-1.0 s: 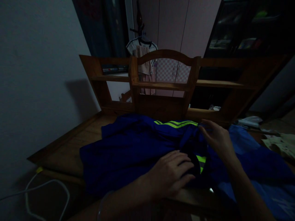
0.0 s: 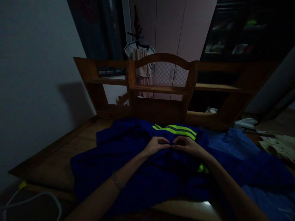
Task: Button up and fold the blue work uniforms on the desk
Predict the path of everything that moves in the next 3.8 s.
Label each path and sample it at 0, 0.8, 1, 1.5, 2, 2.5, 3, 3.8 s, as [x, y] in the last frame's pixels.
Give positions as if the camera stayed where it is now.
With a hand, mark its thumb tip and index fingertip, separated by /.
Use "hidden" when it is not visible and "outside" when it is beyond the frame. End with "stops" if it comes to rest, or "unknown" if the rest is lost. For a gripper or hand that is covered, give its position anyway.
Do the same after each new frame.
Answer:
left hand: [171, 147]/[169, 144] [172, 153]/[172, 150] [173, 156]/[173, 152] [174, 158]/[174, 154] [171, 153]/[172, 150] [170, 146]/[170, 145] [167, 138]/[168, 137] [170, 143]/[170, 142]
right hand: [173, 147]/[173, 146] [176, 154]/[175, 151] [177, 156]/[175, 153] unknown

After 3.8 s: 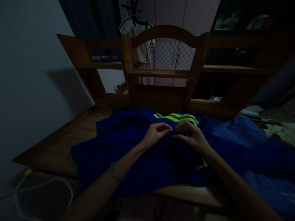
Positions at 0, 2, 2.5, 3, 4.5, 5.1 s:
left hand: [173, 130]/[172, 130] [151, 139]/[154, 135] [158, 135]/[160, 130] [157, 134]/[159, 129] [159, 138]/[160, 134] [159, 139]/[160, 135]

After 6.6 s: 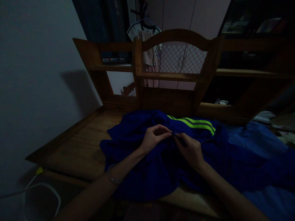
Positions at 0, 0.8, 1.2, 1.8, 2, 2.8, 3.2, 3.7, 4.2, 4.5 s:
dark blue work jacket with neon reflective stripes: [172, 155] [172, 156] [173, 156] [173, 156] [174, 156] [176, 156] [177, 153] [180, 155] [182, 154] [183, 148]
left hand: [172, 136]/[170, 133] [169, 137]/[172, 132] [169, 137]/[172, 134] [174, 140]/[170, 139] [166, 140]/[160, 137] [156, 133]/[158, 133] [157, 118]/[150, 113] [161, 128]/[162, 120] [168, 122]/[167, 120] [177, 127]/[175, 123]
right hand: [176, 138]/[175, 137] [176, 140]/[171, 135] [177, 140]/[173, 134] [181, 140]/[179, 135] [175, 147]/[173, 142] [194, 136]/[194, 136] [207, 125]/[207, 124] [205, 128]/[204, 125] [170, 147]/[172, 146] [178, 139]/[177, 137]

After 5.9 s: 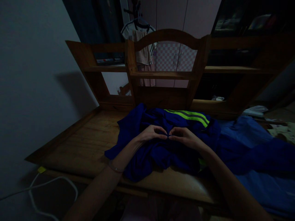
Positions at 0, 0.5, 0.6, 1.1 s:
left hand: [167, 138]/[168, 135] [168, 131]/[169, 128] [168, 130]/[170, 128] [170, 130]/[172, 129]
right hand: [171, 138]/[169, 136] [172, 134]/[171, 133] [172, 132]/[171, 132] [174, 131]/[172, 132]

